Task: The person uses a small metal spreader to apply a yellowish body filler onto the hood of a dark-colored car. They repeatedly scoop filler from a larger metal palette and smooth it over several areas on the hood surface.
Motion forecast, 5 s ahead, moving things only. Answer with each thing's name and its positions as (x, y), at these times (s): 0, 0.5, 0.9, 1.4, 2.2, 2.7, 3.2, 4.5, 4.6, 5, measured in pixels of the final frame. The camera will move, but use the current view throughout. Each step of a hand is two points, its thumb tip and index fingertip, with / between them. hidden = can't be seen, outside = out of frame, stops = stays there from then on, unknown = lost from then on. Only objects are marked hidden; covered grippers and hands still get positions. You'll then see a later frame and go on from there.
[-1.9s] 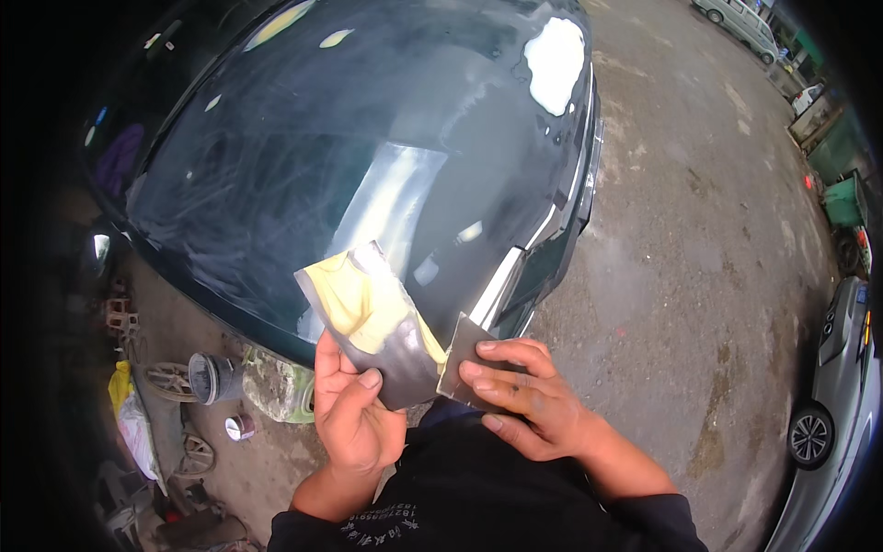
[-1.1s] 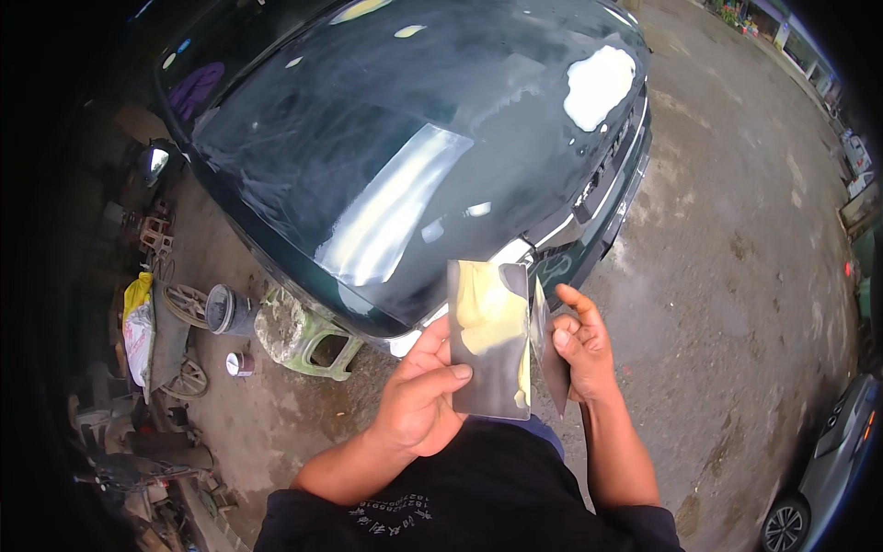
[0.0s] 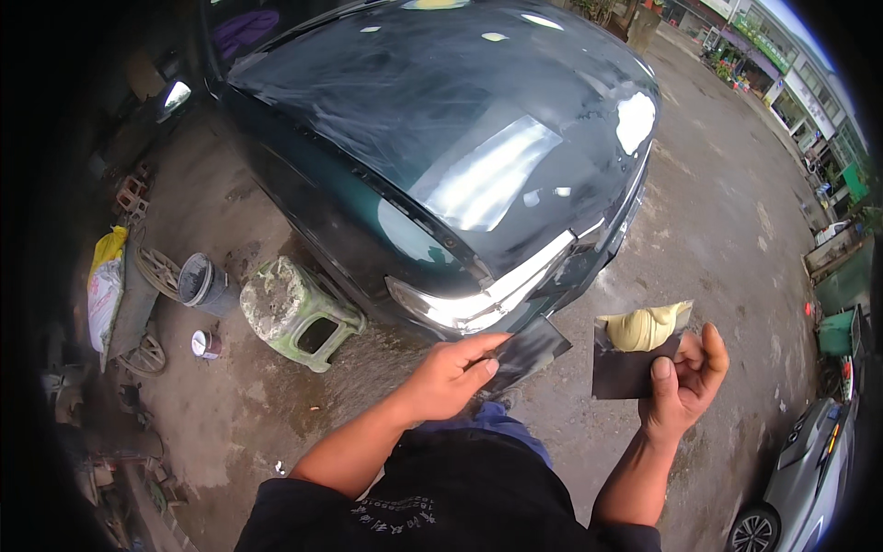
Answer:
large metal filler palette: (521, 356) (486, 384) (514, 320) (593, 247) (583, 219) (575, 216) (606, 249) (581, 242) stops
small metal spreader: (639, 355) (556, 376) (621, 321) (617, 263) (690, 175) (659, 127) (620, 118) (571, 128) (568, 129) (584, 138)
left hand: (495, 369)/(516, 338) (475, 380)/(501, 349) (484, 341)/(500, 299) (589, 283)/(582, 243) (581, 239)/(562, 210) (578, 236)/(557, 213) (618, 268)/(593, 255) (576, 267)/(560, 242) stops
right hand: (648, 367)/(703, 325) (561, 416)/(559, 360) (598, 357)/(620, 297) (623, 297)/(619, 269) (704, 192)/(690, 161) (672, 144)/(652, 120) (635, 127)/(611, 109) (588, 143)/(561, 123) (586, 146)/(560, 127) (604, 156)/(575, 136)

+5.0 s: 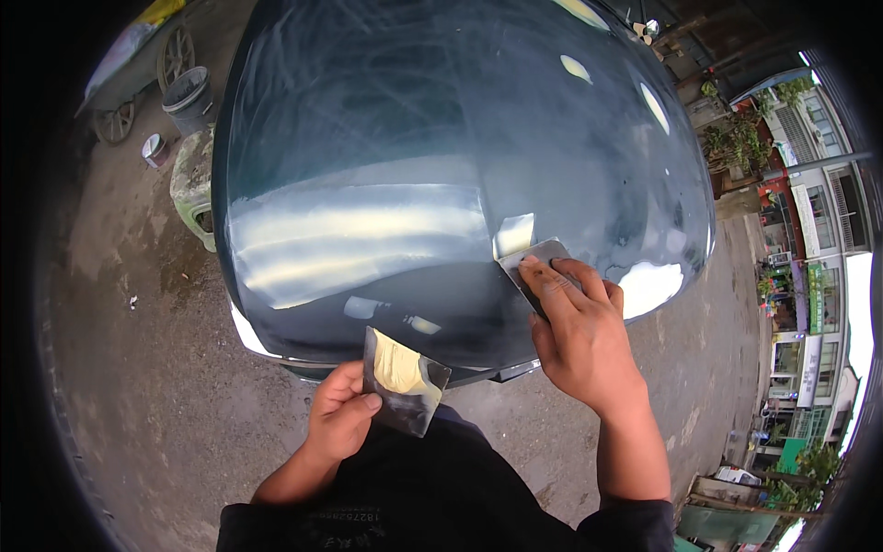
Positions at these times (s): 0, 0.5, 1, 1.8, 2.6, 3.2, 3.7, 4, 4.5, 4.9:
small metal spreader: (539, 276) (539, 281) (543, 283) (538, 287) (561, 244) (555, 292) (552, 301) (562, 236) (554, 259) (523, 291)
right hand: (544, 318)/(528, 265) (555, 315)/(525, 287) (550, 324)/(526, 299) (554, 324)/(523, 296) (562, 279)/(550, 225) (560, 327)/(553, 272) (555, 339)/(549, 286) (558, 268)/(558, 219) (549, 297)/(544, 243) (526, 334)/(511, 286)

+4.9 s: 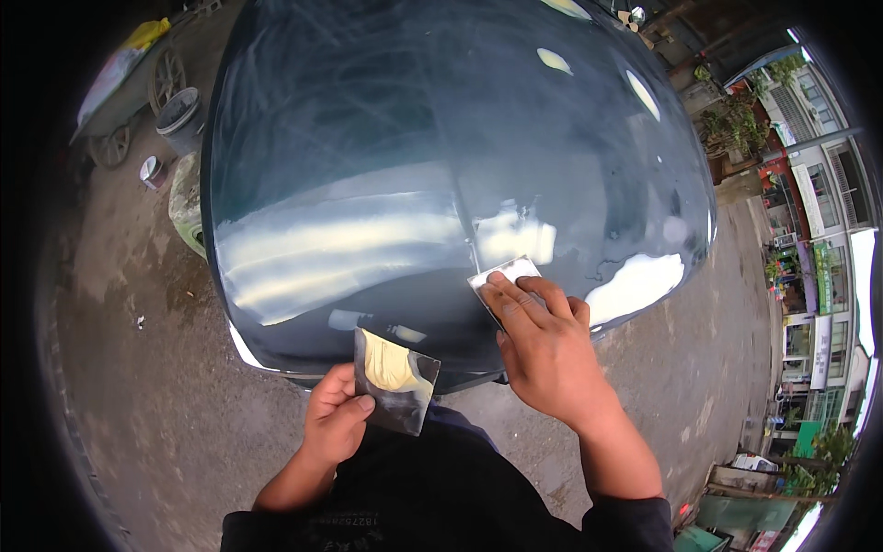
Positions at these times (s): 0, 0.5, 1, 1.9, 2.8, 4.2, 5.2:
large metal filler palette: (396, 382) (395, 383) (404, 377) (484, 336) (450, 389) (452, 379) (449, 381)
small metal spreader: (508, 291) (512, 251) (562, 239) (529, 353) (564, 283) (575, 307) (595, 257)
left hand: (365, 403)/(373, 362) (367, 405)/(373, 364) (372, 401)/(379, 357) (468, 393)/(466, 325) (421, 415)/(432, 371) (424, 404)/(433, 360) (423, 407)/(429, 362)
right hand: (515, 335)/(495, 287) (513, 288)/(503, 235) (553, 275)/(555, 225) (523, 409)/(516, 378) (559, 316)/(556, 266) (568, 342)/(572, 294) (589, 284)/(592, 245)

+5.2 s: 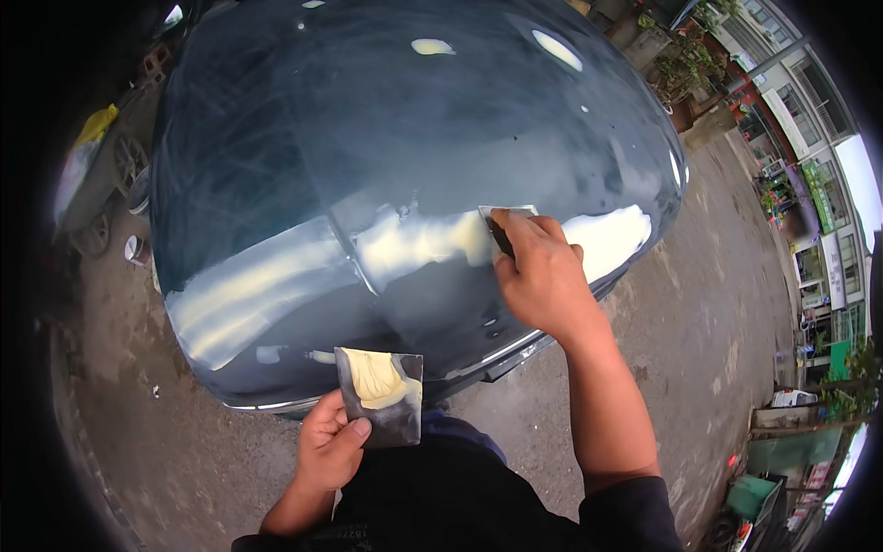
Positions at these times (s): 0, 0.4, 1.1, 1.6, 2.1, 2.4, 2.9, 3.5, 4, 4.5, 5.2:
large metal filler palette: (382, 396) (374, 391) (359, 388) (343, 380) (355, 365) (328, 352) (311, 359) (315, 365) (316, 366) (318, 364) (389, 401)
small metal spreader: (509, 235) (511, 275) (501, 304) (442, 340) (444, 387) (455, 362) (471, 308) (457, 308) (450, 305) (465, 299) (489, 426)
left hand: (361, 424)/(359, 380) (355, 420)/(353, 376) (343, 421)/(337, 373) (332, 409)/(323, 359) (346, 403)/(329, 344) (331, 399)/(301, 343) (306, 406)/(281, 347) (302, 404)/(285, 347) (304, 405)/(290, 351) (301, 401)/(292, 346) (381, 442)/(356, 379)
right hand: (509, 265)/(503, 222) (504, 307)/(498, 256) (495, 343)/(493, 289) (446, 398)/(426, 352) (444, 437)/(426, 401) (456, 413)/(436, 392) (472, 350)/(455, 310) (454, 353)/(438, 307) (449, 353)/(434, 301) (456, 344)/(450, 292) (487, 463)/(498, 425)

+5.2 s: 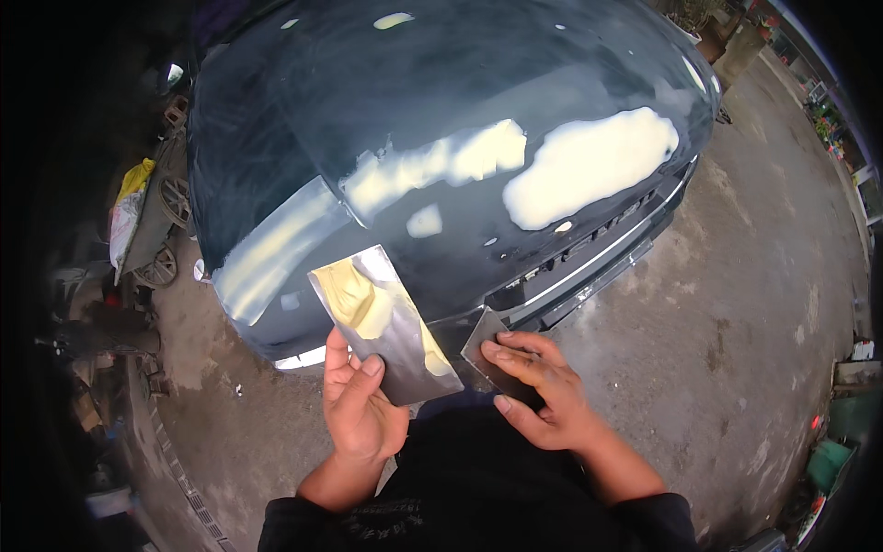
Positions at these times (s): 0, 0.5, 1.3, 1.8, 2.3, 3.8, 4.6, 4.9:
large metal filler palette: (384, 324) (443, 356) (513, 365) (499, 386) (471, 341) (410, 380) (412, 371) (409, 371)
small metal spreader: (497, 353) (545, 403) (638, 352) (551, 344) (525, 338) (538, 128) (505, 214) (504, 245)
left hand: (373, 364)/(353, 306) (459, 409)/(409, 352) (484, 386)/(497, 351) (458, 396)/(474, 359) (455, 376)/(453, 332) (394, 397)/(392, 370) (396, 388)/(397, 359) (392, 387)/(391, 358)
right hand: (501, 400)/(500, 350) (566, 404)/(574, 334) (638, 379)/(678, 326) (577, 369)/(539, 327) (534, 382)/(507, 355) (551, 142)/(540, 112) (514, 246)/(500, 198) (508, 281)/(498, 230)

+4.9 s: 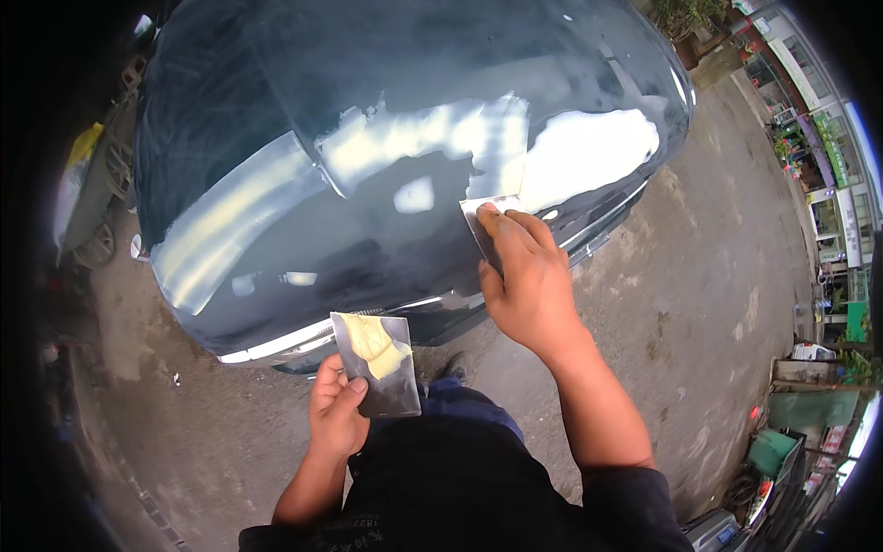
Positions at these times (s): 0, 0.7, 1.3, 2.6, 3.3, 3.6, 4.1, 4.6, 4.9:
large metal filler palette: (377, 364) (354, 358) (350, 346) (417, 307) (365, 357) (348, 360) (347, 353) (341, 350) (332, 352)
small metal spreader: (491, 228) (474, 278) (464, 298) (478, 326) (524, 117) (504, 114) (481, 215) (470, 271) (459, 293)
left hand: (359, 383)/(356, 350) (336, 378)/(330, 343) (332, 369)/(325, 329) (406, 359)/(391, 296) (354, 395)/(338, 338) (339, 396)/(324, 344) (333, 388)/(326, 332) (328, 388)/(319, 331) (320, 389)/(308, 331)
right hand: (492, 267)/(487, 212) (462, 311)/(465, 271) (448, 330)/(454, 297) (475, 385)/(458, 345) (533, 140)/(523, 106) (514, 134)/(504, 106) (481, 250)/(471, 201) (460, 308)/(458, 260) (444, 323)/(444, 288)

